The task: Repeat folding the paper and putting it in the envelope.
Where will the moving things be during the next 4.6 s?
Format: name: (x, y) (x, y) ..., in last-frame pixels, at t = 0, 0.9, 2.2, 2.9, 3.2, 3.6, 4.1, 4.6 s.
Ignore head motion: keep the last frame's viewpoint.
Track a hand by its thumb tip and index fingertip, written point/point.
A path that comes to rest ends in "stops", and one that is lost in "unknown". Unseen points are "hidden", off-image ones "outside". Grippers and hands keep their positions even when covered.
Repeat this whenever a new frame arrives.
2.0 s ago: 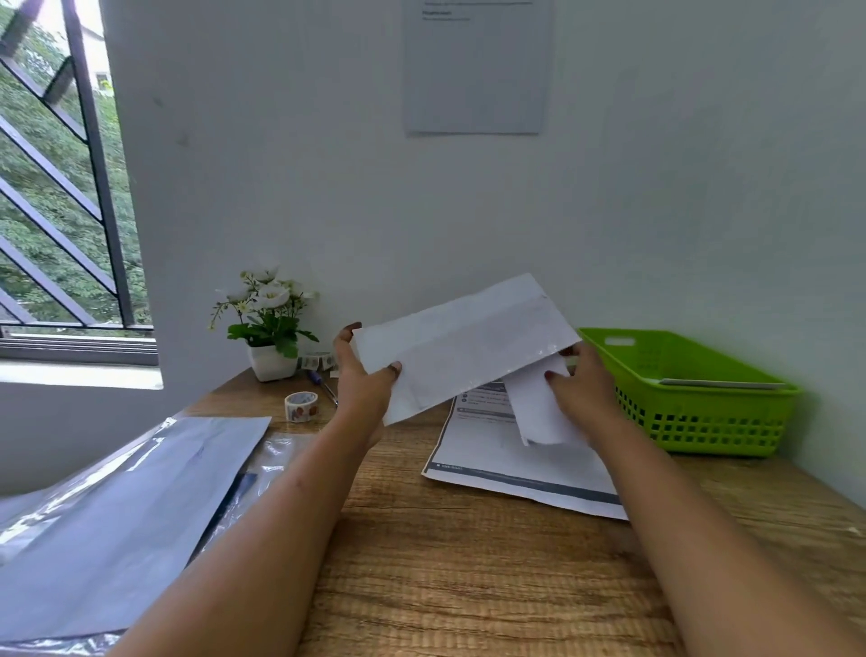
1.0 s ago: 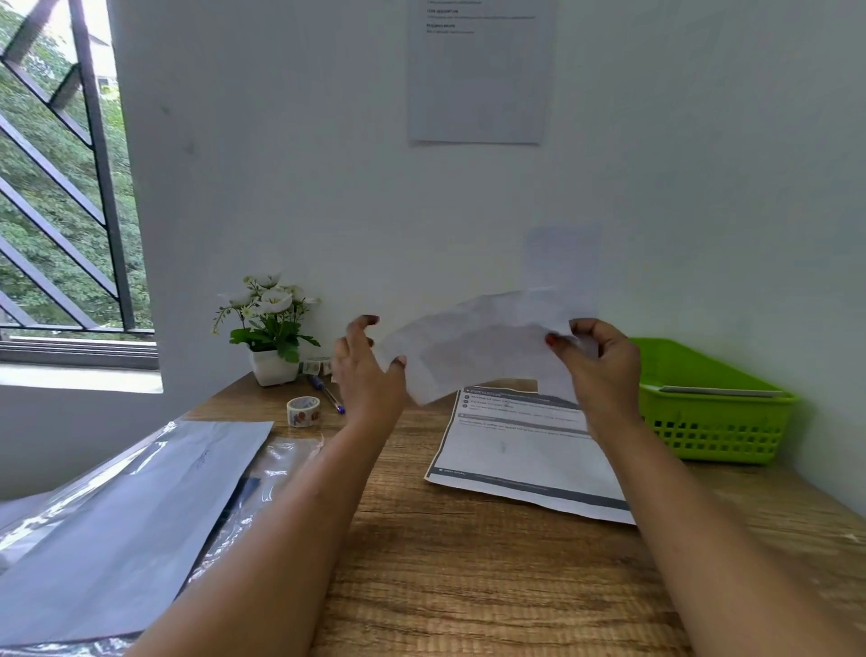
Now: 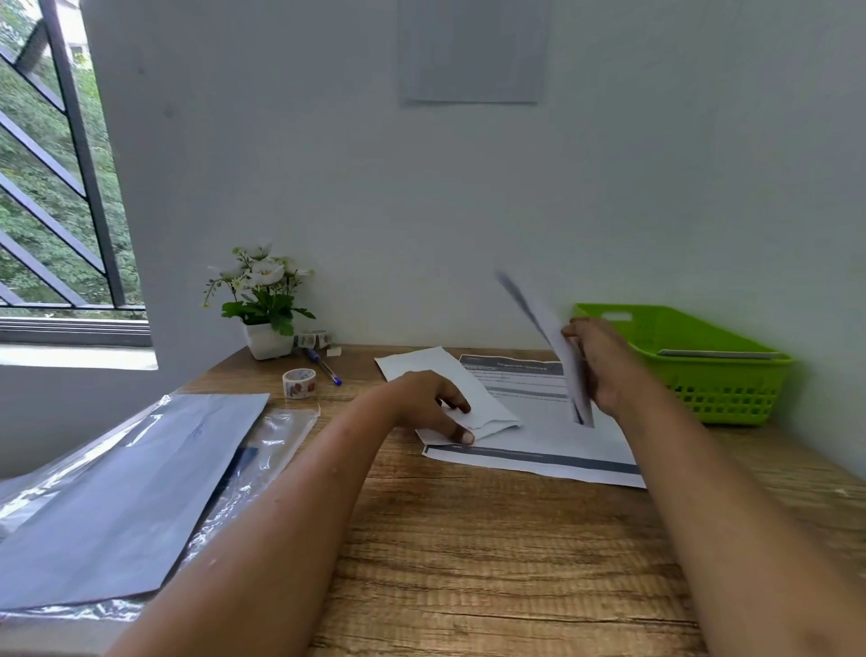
white envelope: (447, 386) (455, 381) (444, 371) (439, 369) (440, 369) (448, 368) (450, 364) (451, 359)
folded white paper: (555, 341) (579, 412) (571, 403) (566, 397) (556, 383) (531, 398) (507, 396) (484, 386)
left hand: (470, 433)/(471, 406) (453, 401)/(462, 394) (429, 392)/(452, 394) (470, 416)/(470, 396) (475, 420)/(470, 393) (478, 426)/(482, 386) (472, 417)/(475, 373) (477, 416)/(477, 370)
right hand: (560, 332)/(562, 329) (548, 421)/(522, 424) (540, 411)/(520, 418) (541, 396)/(522, 406) (546, 385)/(539, 391) (519, 390)/(514, 394) (526, 391)/(523, 380) (508, 392)/(503, 388)

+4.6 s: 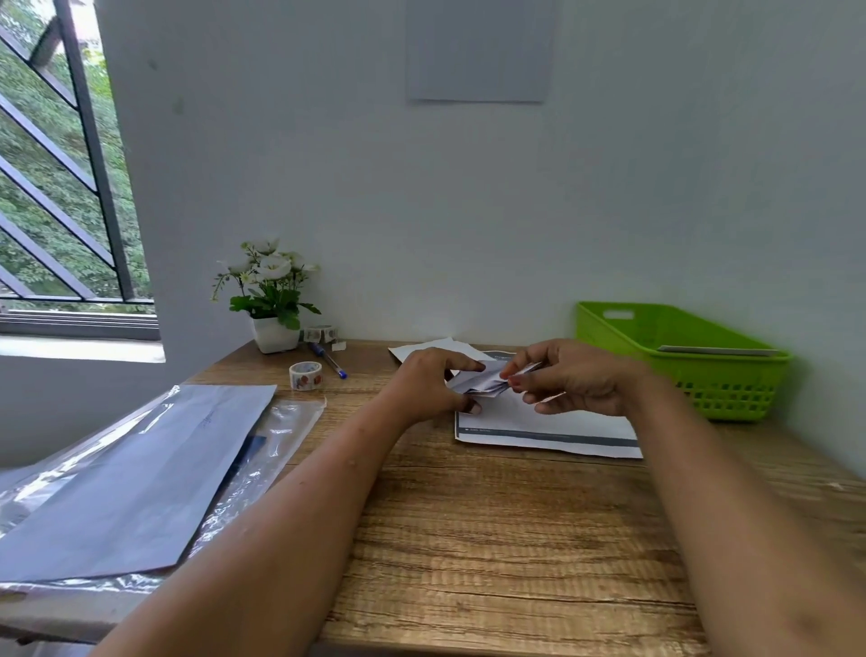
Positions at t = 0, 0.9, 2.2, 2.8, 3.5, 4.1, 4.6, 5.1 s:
white envelope: (455, 354) (480, 363) (494, 383) (480, 371) (485, 359) (485, 309) (482, 324) (473, 395)
folded white paper: (487, 379) (501, 391) hidden hidden hidden hidden hidden hidden
left hand: (480, 409)/(480, 364) (497, 420)/(504, 373) (481, 413)/(485, 403) (476, 389)/(480, 387) (463, 343)/(470, 339) (420, 295)/(436, 303) (389, 325)/(398, 331) (378, 393)/(367, 382)
right hand: (510, 386)/(506, 381) (503, 410)/(503, 357) (513, 409)/(516, 411) (490, 395)/(488, 391) (514, 347)/(505, 343) (532, 314)/(562, 298) (562, 335)/(569, 338) (558, 400)/(583, 408)

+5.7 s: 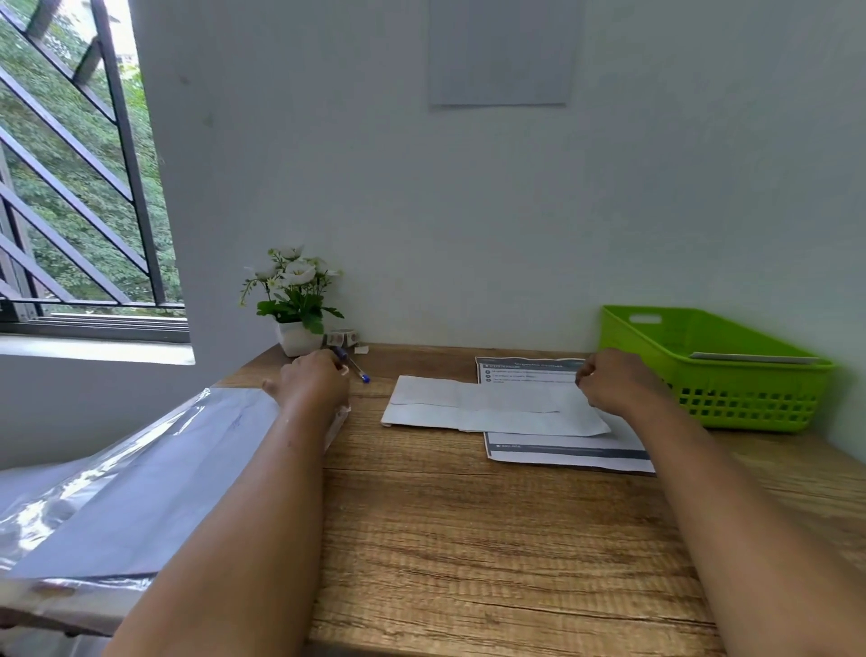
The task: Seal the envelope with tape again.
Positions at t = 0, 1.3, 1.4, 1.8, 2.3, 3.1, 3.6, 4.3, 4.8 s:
left hand: (333, 379)/(327, 368) (500, 346)/(507, 345) (500, 344)/(507, 342) (501, 342)/(507, 337) (506, 348)/(514, 339) (505, 348)/(508, 347) (499, 350)/(508, 344) (518, 347)/(514, 332) (513, 345)/(515, 333)
right hand: (589, 379)/(580, 381) (505, 339)/(506, 321) (507, 337)/(508, 320) (510, 334)/(509, 325) (520, 325)/(511, 319) (516, 333)/(507, 313) (519, 329)/(512, 311) (510, 334)/(502, 305) (511, 330)/(507, 307)

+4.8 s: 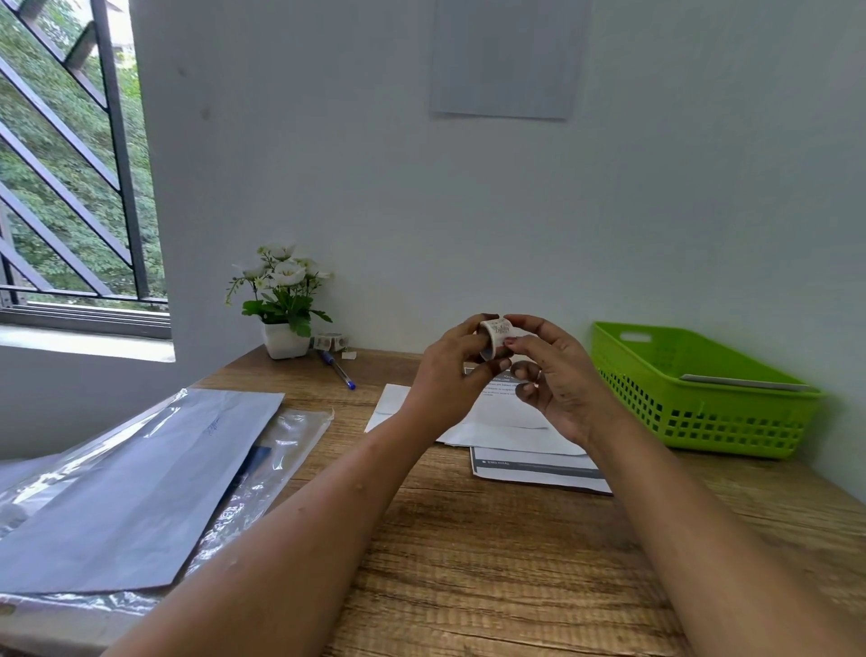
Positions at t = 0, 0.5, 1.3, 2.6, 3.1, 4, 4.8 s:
right hand: (502, 343)/(499, 319) (493, 344)/(491, 324) (511, 345)/(508, 341) stops

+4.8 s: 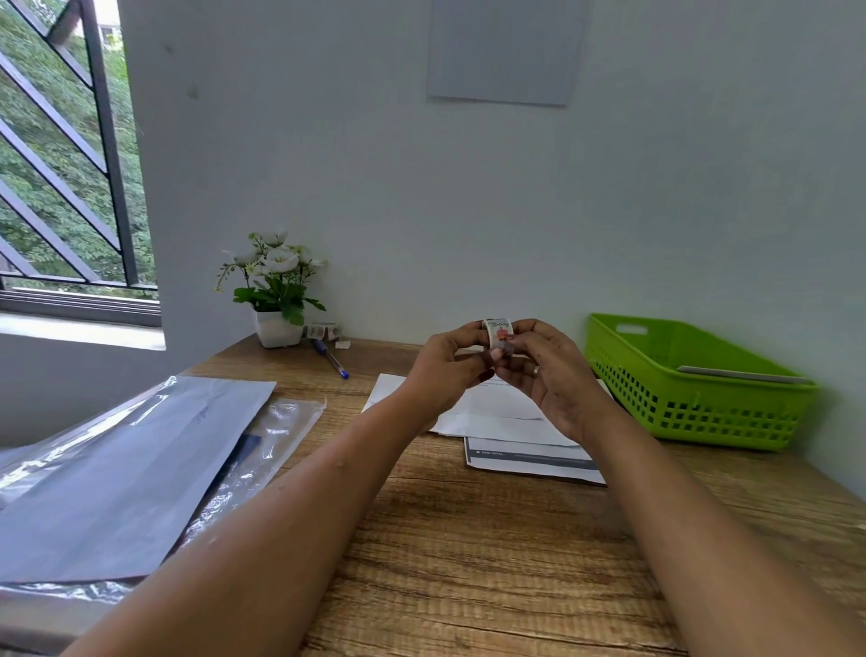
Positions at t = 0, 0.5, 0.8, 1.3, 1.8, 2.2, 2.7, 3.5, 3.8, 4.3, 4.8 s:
left hand: (500, 351)/(510, 339) (494, 348)/(502, 334) (497, 349)/(507, 333) (496, 342)/(502, 332) (493, 334)/(500, 339) (496, 339)/(502, 347) (495, 339)/(501, 347) (493, 341)/(498, 346) stops

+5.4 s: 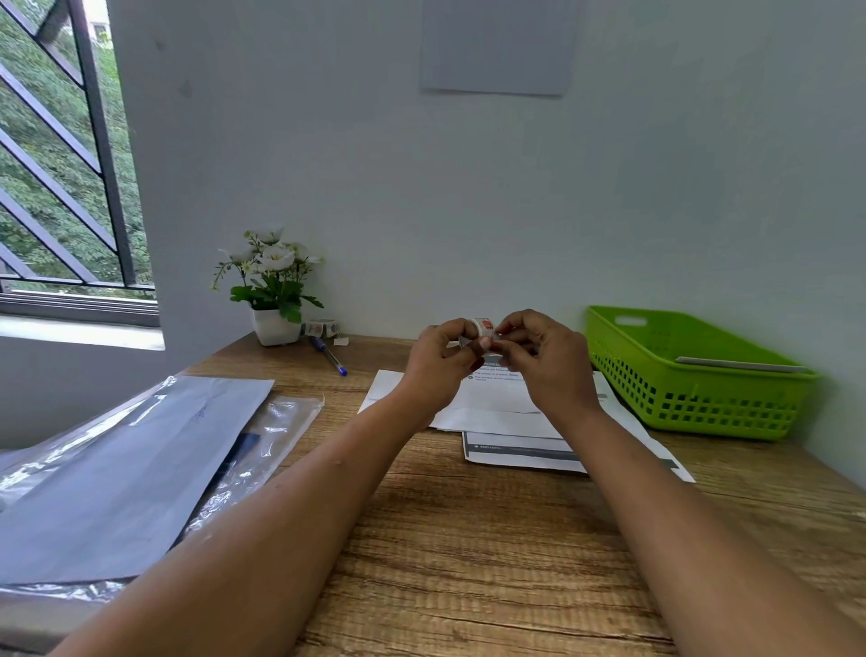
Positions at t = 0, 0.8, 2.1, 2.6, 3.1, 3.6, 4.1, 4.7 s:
right hand: (497, 341)/(497, 332) (497, 334)/(497, 326) (506, 327)/(498, 321) (506, 323)/(511, 324) (505, 335)/(507, 334) stops

